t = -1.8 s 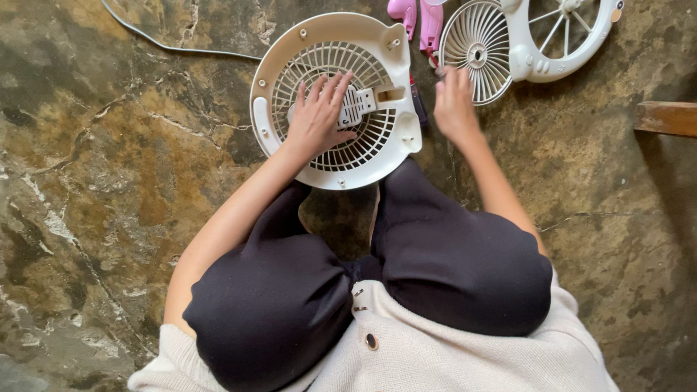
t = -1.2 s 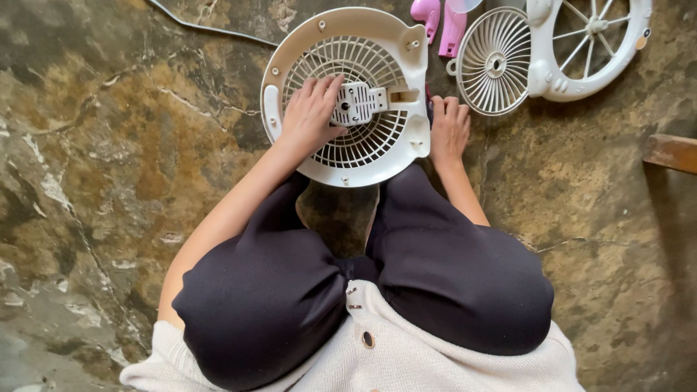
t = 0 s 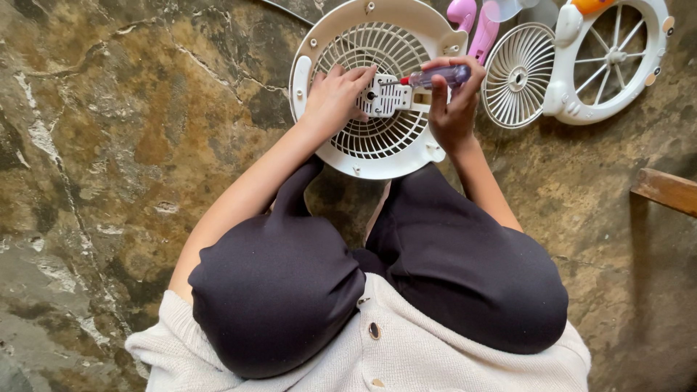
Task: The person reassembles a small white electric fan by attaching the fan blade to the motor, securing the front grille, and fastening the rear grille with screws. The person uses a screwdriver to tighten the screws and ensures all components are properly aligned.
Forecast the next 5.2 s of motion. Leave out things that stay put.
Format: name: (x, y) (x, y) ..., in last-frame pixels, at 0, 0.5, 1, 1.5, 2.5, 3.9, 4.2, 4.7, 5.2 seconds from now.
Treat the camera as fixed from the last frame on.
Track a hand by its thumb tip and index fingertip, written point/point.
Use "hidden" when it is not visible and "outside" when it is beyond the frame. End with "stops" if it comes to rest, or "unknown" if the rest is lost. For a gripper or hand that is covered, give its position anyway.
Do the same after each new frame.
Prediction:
purple-handled screwdriver with red collar: (429, 78) (429, 79) (429, 79) (422, 79) (402, 79) (410, 72) (407, 72) (393, 78) (416, 76)
right hand: (435, 79)/(451, 64) (432, 81)/(448, 65) (433, 82)/(447, 67) (421, 81)/(438, 65) (398, 91)/(409, 59) (388, 71)/(408, 52) (395, 80)/(406, 52) (389, 91)/(389, 64) (401, 77)/(412, 54)

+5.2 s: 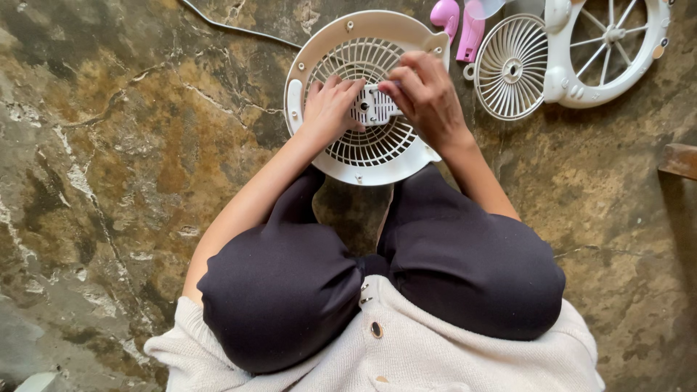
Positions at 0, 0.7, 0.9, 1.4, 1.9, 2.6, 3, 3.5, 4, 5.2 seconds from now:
purple-handled screwdriver with red collar: (393, 84) (373, 91) (390, 78) (402, 76) (382, 88) (397, 80) (385, 90) (383, 91) (385, 102) (428, 82)
right hand: (378, 87)/(384, 63) (377, 101)/(370, 69) (367, 83)/(385, 59) (378, 76)/(400, 62) (379, 92)/(382, 69) (371, 79)/(391, 64) (379, 96)/(381, 68) (384, 104)/(377, 70) (383, 109)/(373, 78) (425, 84)/(441, 75)

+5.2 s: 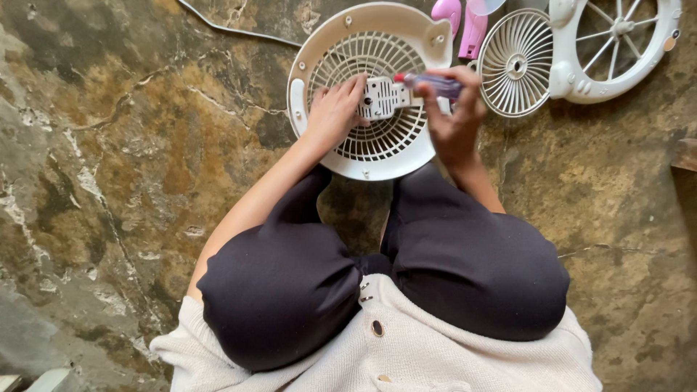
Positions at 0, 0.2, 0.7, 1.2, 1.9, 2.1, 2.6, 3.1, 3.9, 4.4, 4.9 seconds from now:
purple-handled screwdriver with red collar: (425, 83) (443, 96) (429, 115) (423, 111) (422, 112) (416, 110) (400, 108) (403, 103) (399, 106) (405, 101) (402, 100)
right hand: (422, 85)/(438, 75) (447, 101)/(468, 91) (431, 113)/(449, 105) (425, 109)/(442, 100) (424, 110)/(440, 103) (414, 109)/(432, 99) (401, 117)/(406, 87) (404, 113)/(407, 80) (394, 109)/(402, 80) (396, 105)/(405, 68) (390, 111)/(406, 69)

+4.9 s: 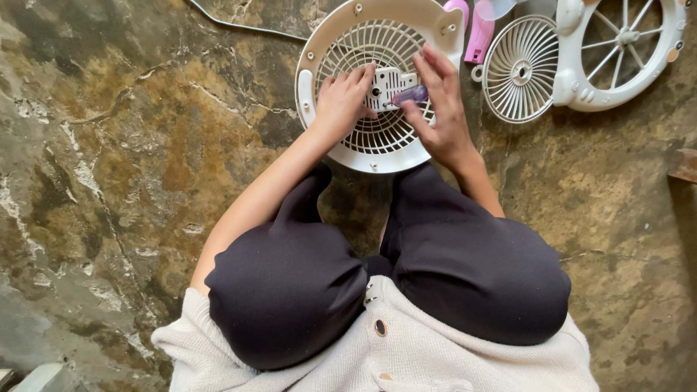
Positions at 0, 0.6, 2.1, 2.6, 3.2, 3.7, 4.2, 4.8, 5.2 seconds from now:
purple-handled screwdriver with red collar: (408, 97) (412, 101) (403, 105) (403, 105) (399, 103) (408, 102) (411, 104) (417, 91) (405, 111)
right hand: (395, 107)/(414, 65) (397, 101)/(406, 65) (395, 107)/(405, 86) (403, 118)/(399, 107) (382, 102)/(394, 90) (388, 98)/(413, 76) (393, 105)/(411, 88) (398, 102)/(404, 93) (400, 125)/(389, 98)

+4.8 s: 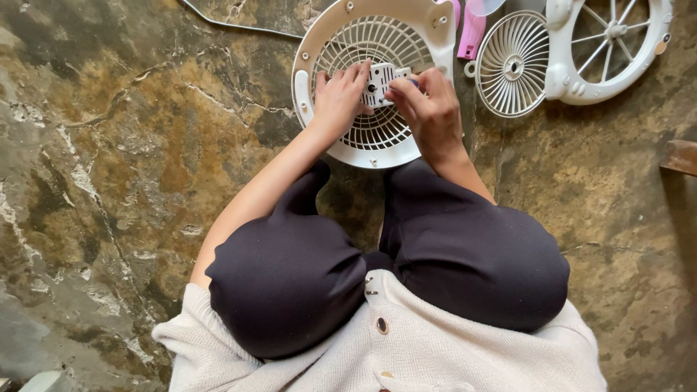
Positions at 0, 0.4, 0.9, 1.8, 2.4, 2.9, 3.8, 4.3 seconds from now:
purple-handled screwdriver with red collar: (408, 84) (397, 103) (399, 99) (400, 99) (404, 101) (403, 100) (413, 71) (401, 70)
right hand: (390, 96)/(395, 86) (393, 117)/(381, 90) (391, 113)/(408, 84) (406, 119)/(400, 83) (389, 104)/(423, 101) (400, 110)/(410, 90) (417, 78)/(424, 65) (404, 75)/(406, 60)

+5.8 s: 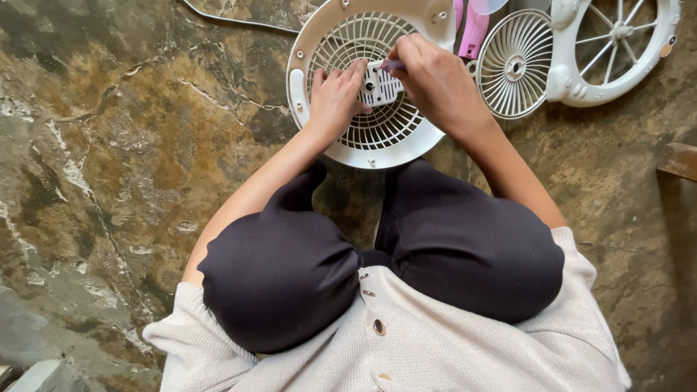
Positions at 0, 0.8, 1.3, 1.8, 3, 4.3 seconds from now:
purple-handled screwdriver with red collar: (392, 65) (387, 70) (423, 48) (391, 62) hidden (438, 143)
left hand: (366, 112)/(362, 58) (366, 111)/(362, 60) (362, 114)/(357, 53) (310, 91)/(321, 65) (315, 82)/(327, 69) (319, 83)/(318, 87)
right hand: (392, 69)/(402, 58) (382, 82)/(383, 58) (423, 38)/(440, 27) (389, 62)/(396, 45) (455, 99)/(461, 78) (353, 57)/(360, 52)

